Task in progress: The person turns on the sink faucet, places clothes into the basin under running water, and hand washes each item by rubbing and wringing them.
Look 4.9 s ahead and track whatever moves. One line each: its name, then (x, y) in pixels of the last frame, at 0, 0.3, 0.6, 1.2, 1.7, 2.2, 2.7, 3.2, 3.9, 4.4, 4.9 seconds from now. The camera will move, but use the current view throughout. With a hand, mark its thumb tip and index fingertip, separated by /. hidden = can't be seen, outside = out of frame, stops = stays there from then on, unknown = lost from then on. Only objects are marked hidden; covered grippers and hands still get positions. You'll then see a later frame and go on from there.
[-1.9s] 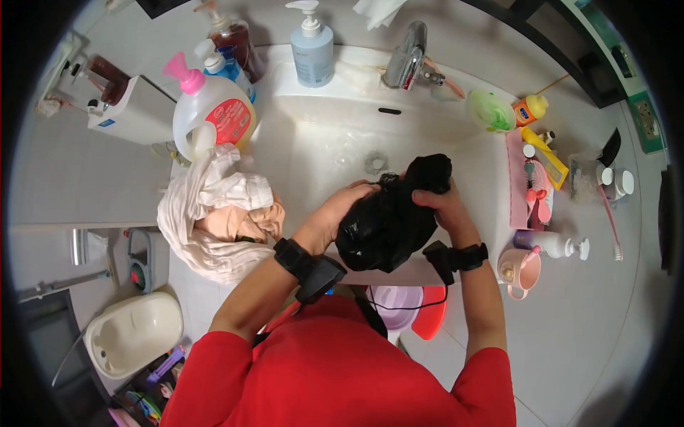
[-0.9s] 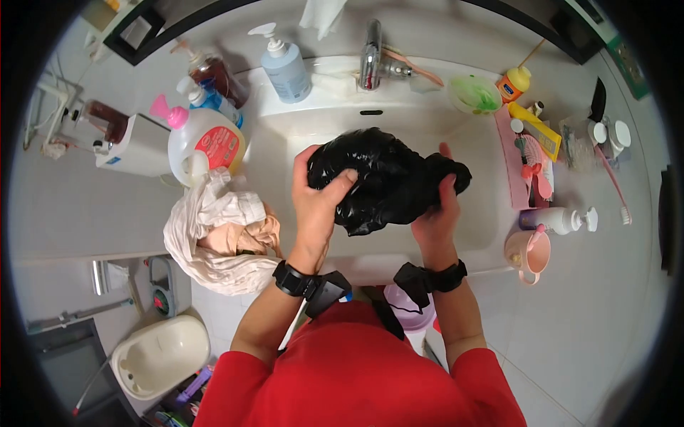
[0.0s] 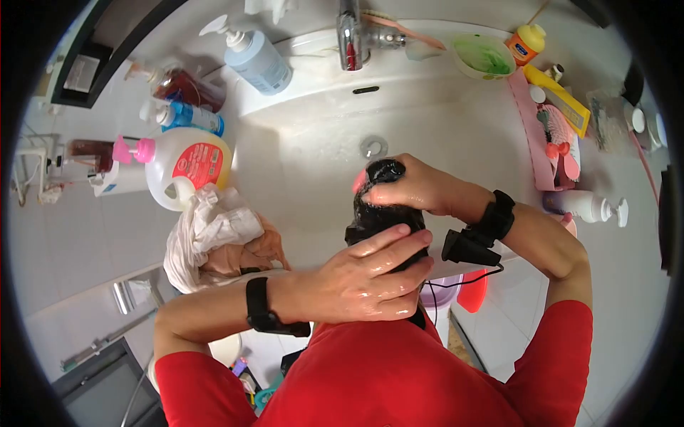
black garment: (385, 213) (379, 213) (377, 218) (187, 262) (213, 255) (206, 256) (202, 279) (198, 298) (199, 294) (200, 296) (208, 287)
left hand: (400, 292)/(395, 290) (401, 274)/(403, 270) (397, 274)/(405, 268) (142, 305)/(126, 277) (170, 278)/(154, 263) (169, 269)/(158, 261) (176, 284)/(162, 271) (187, 296)/(162, 288) (194, 292)/(167, 287) stops
right hand: (370, 195)/(361, 192) (366, 195)/(362, 189) (362, 194)/(359, 185) (364, 145)/(366, 142) (376, 146)/(376, 144) (371, 166)/(369, 157) (374, 241)/(386, 234) (381, 232)/(392, 231) (384, 234)/(395, 233) stops

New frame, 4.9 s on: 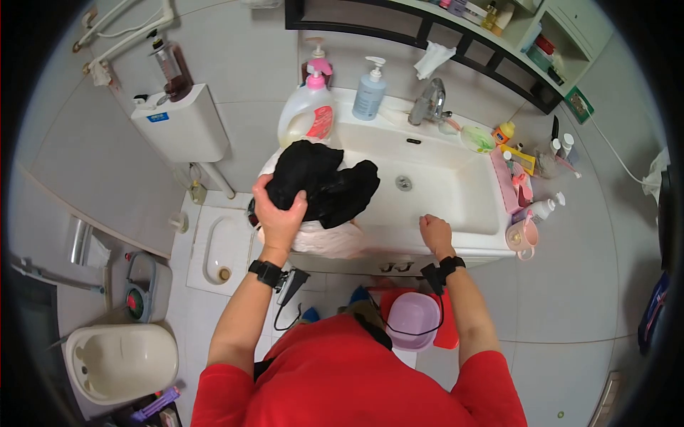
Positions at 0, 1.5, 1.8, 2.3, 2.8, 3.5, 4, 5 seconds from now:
black garment: (323, 185) (312, 191) (313, 191) (313, 191) (313, 191) (313, 191) (313, 191) (379, 173)
left hand: (300, 193)/(270, 176) (298, 197)/(264, 182) (299, 198)/(264, 182) (300, 198)/(263, 184) (300, 198)/(263, 184) (301, 197)/(263, 184) (301, 197)/(264, 184) (406, 135)/(376, 123)
right hand: (423, 218)/(425, 223) (449, 137)/(451, 111) (447, 138)/(451, 111) (447, 138)/(451, 111) (446, 138)/(452, 111) (441, 133)/(450, 111) (443, 133)/(449, 110) (433, 119)/(418, 119)

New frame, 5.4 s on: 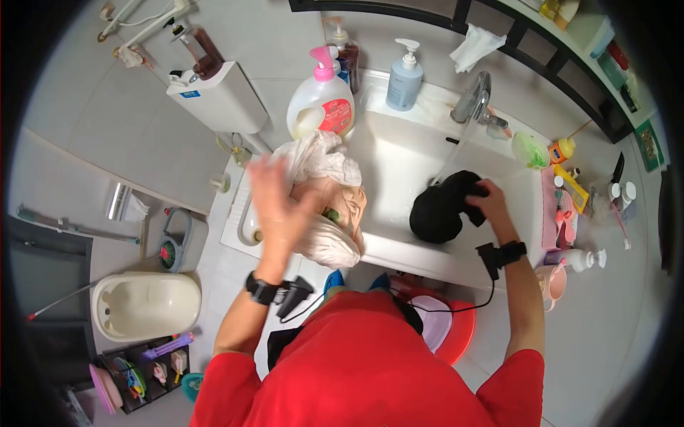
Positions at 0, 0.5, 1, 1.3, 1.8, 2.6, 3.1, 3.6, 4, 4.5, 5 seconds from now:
black garment: (445, 207) (499, 177) stops
white garment: (318, 192) (304, 194) (471, 176) (449, 208) (404, 217) stops
peach garment: (340, 205) (330, 204) (449, 132) (468, 168) stops
green camouflage underwear: (331, 215) (337, 216) (410, 110) (437, 169) (446, 171) (479, 189) (448, 182) (431, 197) stops
mint green underwear: hidden hidden hidden (417, 154) (417, 154) (417, 154) (417, 154) (406, 158) (440, 157) (462, 146) (454, 158)
left hand: (315, 193)/(285, 159) (292, 207)/(285, 182) (433, 205)/(438, 155) (409, 249)/(418, 224) (436, 184)/(431, 166) (496, 148)/(497, 134) (508, 204)/(513, 195) (399, 158)/(403, 141) (443, 155)/(438, 155) (472, 134)/(472, 125) (425, 129)/(421, 122)
right hand: (469, 197)/(474, 183) (346, 203)/(360, 174) (454, 185)/(460, 163) (467, 246)/(472, 237) (465, 249)/(468, 244) (471, 182)/(482, 163) (453, 223)/(460, 207) (434, 208)/(442, 185) (434, 195)/(442, 179) (476, 143)/(474, 138) (501, 155)/(504, 151)

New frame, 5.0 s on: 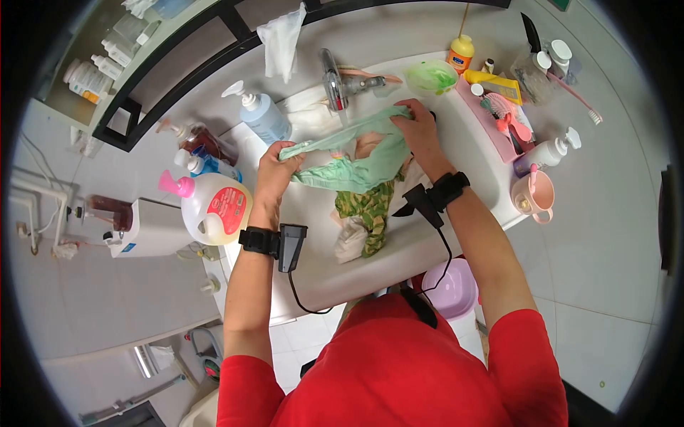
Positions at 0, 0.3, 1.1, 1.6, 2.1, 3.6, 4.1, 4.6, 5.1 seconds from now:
mint green underwear: (351, 158) (353, 158) (350, 168) (367, 149) (363, 162) (342, 159) (349, 172) (339, 172) (334, 178)
left hand: (303, 156)/(297, 151) (306, 167)/(302, 161) (333, 149)/(346, 149) (352, 138)/(351, 132) (369, 169)/(363, 152) (347, 151)/(346, 147) (346, 185)/(337, 157) (312, 183)/(307, 168) (283, 174)/(285, 163)
right hand: (395, 118)/(396, 109) (398, 132)/(400, 115) (356, 171)/(344, 151) (366, 136)/(358, 132) (359, 138)/(357, 137) (358, 168)/(358, 155) (358, 161)/(358, 158) (367, 139)/(370, 142) (356, 154)/(360, 151)

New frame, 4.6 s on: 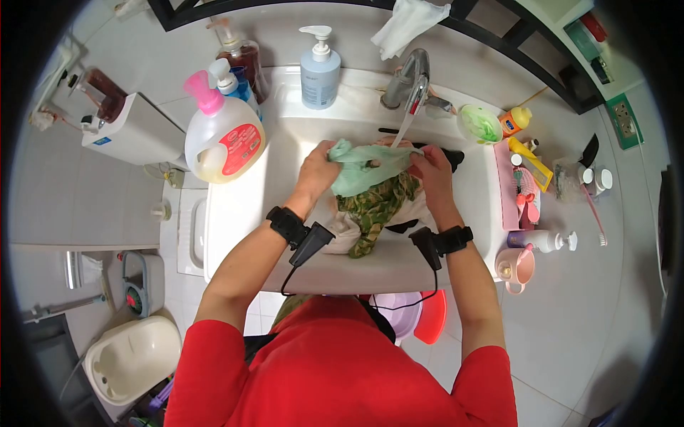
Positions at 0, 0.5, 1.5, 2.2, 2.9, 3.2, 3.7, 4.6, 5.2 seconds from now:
mint green underwear: (369, 167) (362, 172) (365, 171) (392, 179) (392, 178) (393, 157) (387, 153) (393, 174) (397, 187)
left hand: (337, 163)/(336, 146) (316, 141)/(322, 130) (312, 138)/(313, 137) (360, 160)/(354, 151) (383, 161)/(393, 150) (360, 160)/(374, 176) (391, 147)/(385, 138) (395, 191)/(388, 160) (407, 203)/(413, 204)
right hand: (415, 152)/(415, 156) (403, 161)/(405, 160) (416, 171)/(429, 164) (404, 149)/(402, 144) (408, 147)/(396, 143) (402, 146)/(409, 143) (404, 152)/(405, 149) (391, 149)/(389, 145) (410, 183)/(398, 164)

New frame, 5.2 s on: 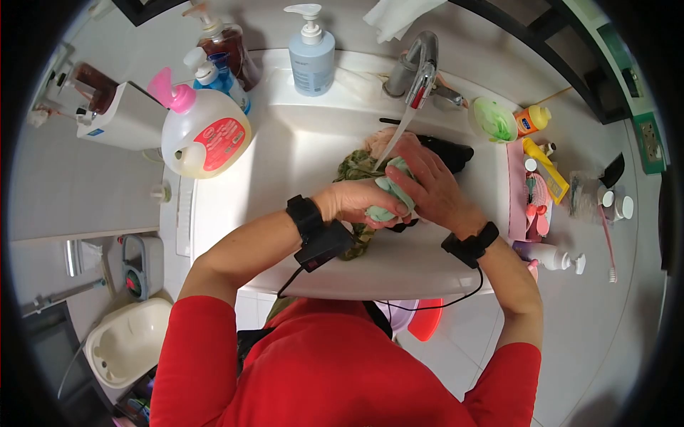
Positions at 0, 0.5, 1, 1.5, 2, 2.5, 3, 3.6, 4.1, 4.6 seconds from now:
green camouflage underwear: (359, 181) (359, 181) (359, 181) (359, 181) (359, 181) (359, 181) (359, 181) (376, 209) (397, 189) (380, 156)
mint green underwear: (391, 192) (397, 170) (387, 175) (401, 188) (400, 194) (404, 227) (419, 257) (407, 342) stops
left hand: (401, 212)/(409, 212) (393, 184)/(392, 151) (393, 192)/(395, 185) (400, 203)/(399, 191) (385, 186)/(392, 167) (388, 205)/(388, 198) (387, 241)/(404, 202) (365, 202)/(361, 185) (383, 151)/(370, 147) (278, 83)/(266, 88)
right hand: (407, 187)/(393, 167) (407, 171)/(406, 159) (410, 183)/(396, 164) (405, 175)/(396, 162) (387, 189)/(392, 175) (379, 230)/(382, 222) (406, 259)/(423, 239) (409, 330)/(424, 321) (423, 201)/(438, 179) (480, 152)/(472, 147)

